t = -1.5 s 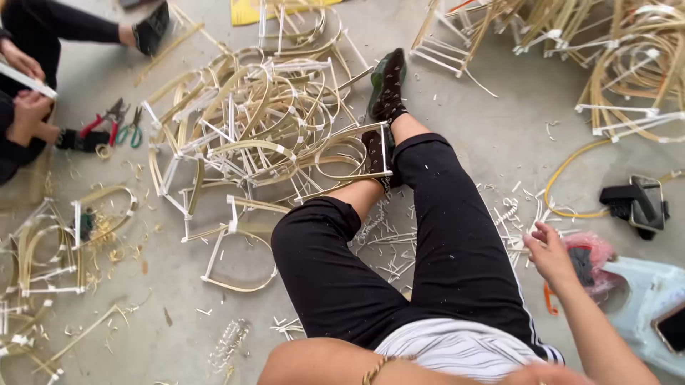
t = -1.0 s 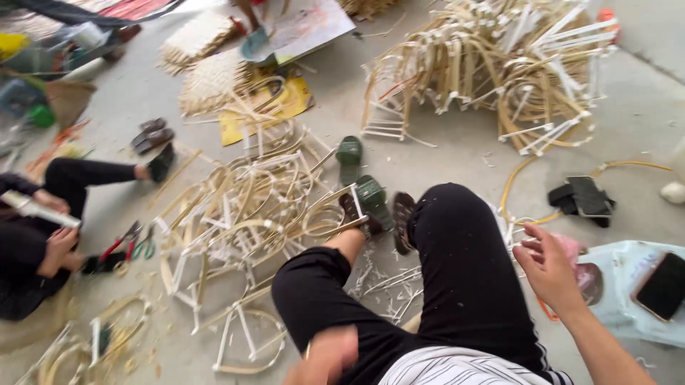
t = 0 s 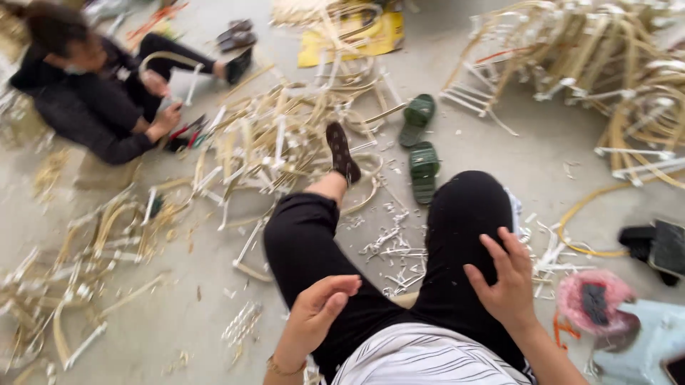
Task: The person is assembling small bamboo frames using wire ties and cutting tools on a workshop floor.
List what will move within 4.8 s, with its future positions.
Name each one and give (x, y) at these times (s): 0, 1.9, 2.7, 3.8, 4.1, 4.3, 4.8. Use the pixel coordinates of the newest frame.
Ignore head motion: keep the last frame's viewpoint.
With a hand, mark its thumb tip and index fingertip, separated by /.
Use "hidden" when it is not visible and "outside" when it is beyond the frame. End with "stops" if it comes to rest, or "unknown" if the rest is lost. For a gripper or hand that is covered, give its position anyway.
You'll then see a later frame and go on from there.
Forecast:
bundle of bamboo frames tied with orange cord: (586, 73) (500, 82) (502, 91) (495, 103) stops
U-shaped bamboo frame with white crossbars: hidden hidden hidden (429, 185) (429, 185) (427, 172) (363, 129)
left hand: (345, 295)/(356, 283) (330, 208)/(334, 208) (428, 106)/(431, 112) (391, 178)/(390, 176) (343, 182)/(339, 178) (336, 160)/(334, 158) (281, 147)/(290, 135)
right hand: (468, 267)/(485, 237) (429, 95)/(427, 92) (594, 181)/(613, 173) (439, 182)/(444, 175) (437, 137)/(435, 123) (423, 132)/(428, 130) (344, 244)/(336, 224)

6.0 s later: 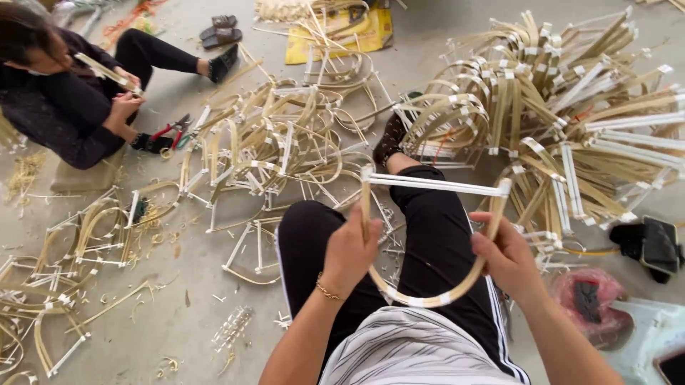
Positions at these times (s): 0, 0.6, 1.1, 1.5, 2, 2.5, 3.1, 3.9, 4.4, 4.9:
U-shaped bamboo frame with white crossbars: (433, 237) (412, 242) (432, 226) (395, 202) (302, 174) (315, 186) (410, 214) (360, 167) (410, 210) (380, 195)
small black and red trimming tool: (586, 299) (586, 299) (584, 303) (582, 306) (579, 310) (557, 302) (383, 231) (396, 228) (390, 219) (393, 216)
left hand: (377, 220)/(365, 203) (353, 191)/(344, 181) (371, 202)/(372, 190) (372, 202)/(368, 194) (359, 216)/(364, 211) (351, 218)/(352, 211) (382, 244)/(387, 236) (332, 205)/(317, 191) (369, 235)/(377, 227) (380, 241)/(389, 235)
right hand: (477, 235)/(474, 216) (442, 232)/(441, 211) (445, 215)/(451, 194) (501, 211)/(496, 195) (557, 316)/(575, 311) (564, 306)/(575, 303) (384, 214)/(396, 183) (389, 218)/(384, 208) (382, 212)/(383, 216) (388, 182)/(410, 160)

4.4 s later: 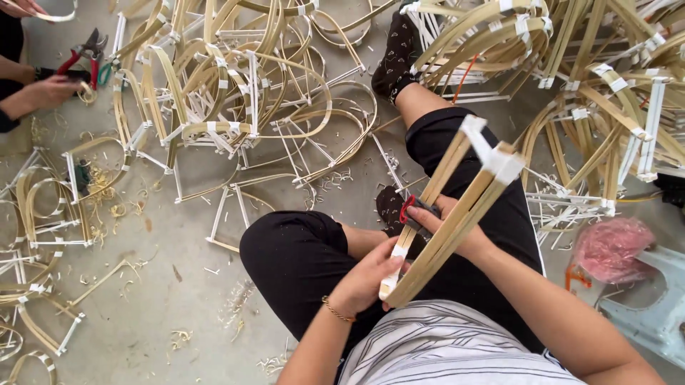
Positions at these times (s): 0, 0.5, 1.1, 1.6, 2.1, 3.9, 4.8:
U-shaped bamboo frame with white crossbars: (449, 214) (411, 197) (442, 251) (309, 36) (309, 36) hidden hidden
U-shaped bamboo frame with white crossbars: hidden hidden hidden hidden hidden (601, 81) (411, 252)
small black and red trimming tool: (418, 213) (424, 212) (430, 210) (580, 245) hidden hidden hidden
left hand: (396, 254)/(403, 231) (411, 260)/(420, 243) (404, 259)/(414, 241) (300, 161)/(304, 158) (349, 201)/(343, 192) (365, 183)/(362, 181) (359, 200)/(379, 213)
right hand: (410, 212)/(410, 210) (420, 174)/(450, 129) (422, 213)/(420, 205) (580, 233)/(584, 227) (561, 175)/(582, 176) (614, 169)/(632, 141) (490, 305)/(459, 291)

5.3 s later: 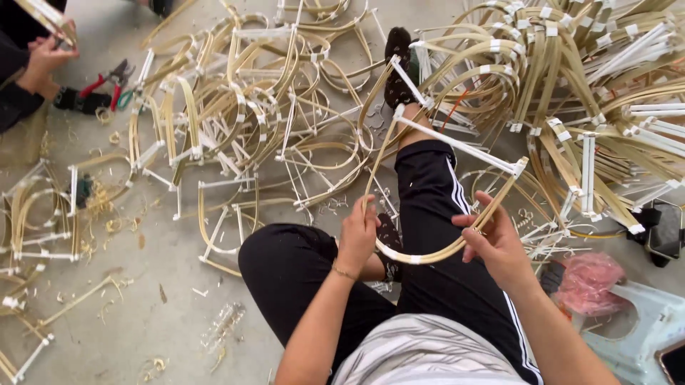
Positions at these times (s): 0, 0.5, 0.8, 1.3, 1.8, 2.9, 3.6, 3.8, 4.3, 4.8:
U-shaped bamboo frame with white crossbars: (439, 192) (441, 211) (432, 231) (424, 228) (417, 237) (383, 297) (413, 282) (413, 270) (398, 296) (380, 321)
left hand: (374, 210)/(375, 203) (382, 229)/(380, 217) (374, 202)/(372, 188) (372, 196)/(376, 195) (374, 193)/(377, 170) (441, 307)/(433, 301) (413, 257)/(422, 234) (388, 226)/(402, 201) (414, 234)/(420, 218) (412, 247)/(421, 224)
right hand: (474, 232)/(479, 200) (485, 229)/(482, 200) (476, 258)/(473, 220) (473, 274)/(468, 238) (501, 248)/(499, 219) (453, 304)/(479, 323) (539, 265)/(542, 261) (505, 312)/(528, 308) (496, 303)/(513, 301) (501, 309)/(494, 282)

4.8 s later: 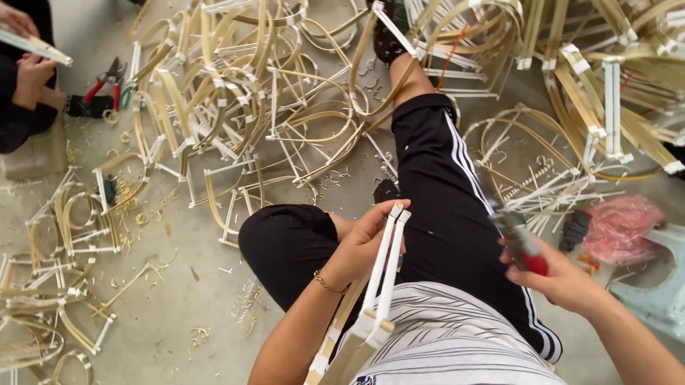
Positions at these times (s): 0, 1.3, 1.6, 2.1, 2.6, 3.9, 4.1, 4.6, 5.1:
U-shaped bamboo frame with white crossbars: (364, 305) (383, 311) (380, 311) (384, 320) (388, 313) (387, 314) (389, 311) (402, 304) (410, 303)
red-handled pruning shears: (516, 237) (463, 301) stops
left hand: (396, 225)/(406, 199) (372, 217)/(371, 196) (373, 217)/(371, 198) (373, 221)/(367, 203) (378, 214)/(369, 196) (372, 213)/(368, 192) (375, 213)/(374, 192) (378, 212)/(375, 192) (381, 218)/(377, 201)
right hand: (513, 275)/(507, 244) (397, 230)/(381, 203) (397, 230)/(382, 203) (396, 238)/(381, 208) (409, 223)/(390, 199) (408, 224)/(379, 204) (405, 210)/(391, 188) (388, 198)/(386, 193) (392, 205)/(392, 197)

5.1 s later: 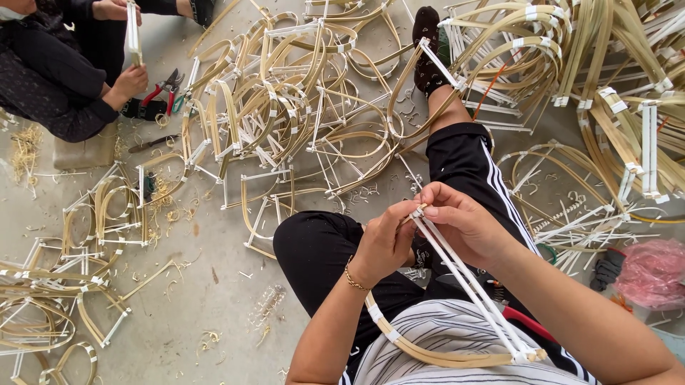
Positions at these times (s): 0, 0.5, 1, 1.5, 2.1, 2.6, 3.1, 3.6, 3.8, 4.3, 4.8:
U-shaped bamboo frame with white crossbars: (441, 305) (437, 301) (368, 305) (389, 336) (394, 336) (371, 316) (387, 285) (389, 312) (379, 282) (374, 310) (376, 307)
red-handled pruning shears: (512, 312) (512, 312) (494, 293) (472, 275) (466, 269) (467, 248) (461, 202) (492, 246) (498, 292) (505, 270) (505, 270)
left hand: (416, 221)/(415, 204) (416, 209)/(416, 185) (403, 230)/(416, 211) (412, 256)/(425, 246) (419, 259)/(430, 254) (405, 241)/(414, 233) (337, 242)/(354, 220) (395, 230)/(399, 231) (375, 225)/(380, 212) (403, 298)/(416, 275) (407, 315)/(416, 294)
right hand: (429, 209)/(429, 202) (448, 211)/(439, 196) (524, 312)/(505, 267) (492, 326)/(463, 262) (487, 317)/(463, 251) (473, 277)/(476, 261) (446, 252)/(442, 222) (505, 285)/(493, 246) (544, 320)/(514, 271) (439, 288)/(448, 306) (443, 276)/(454, 298)

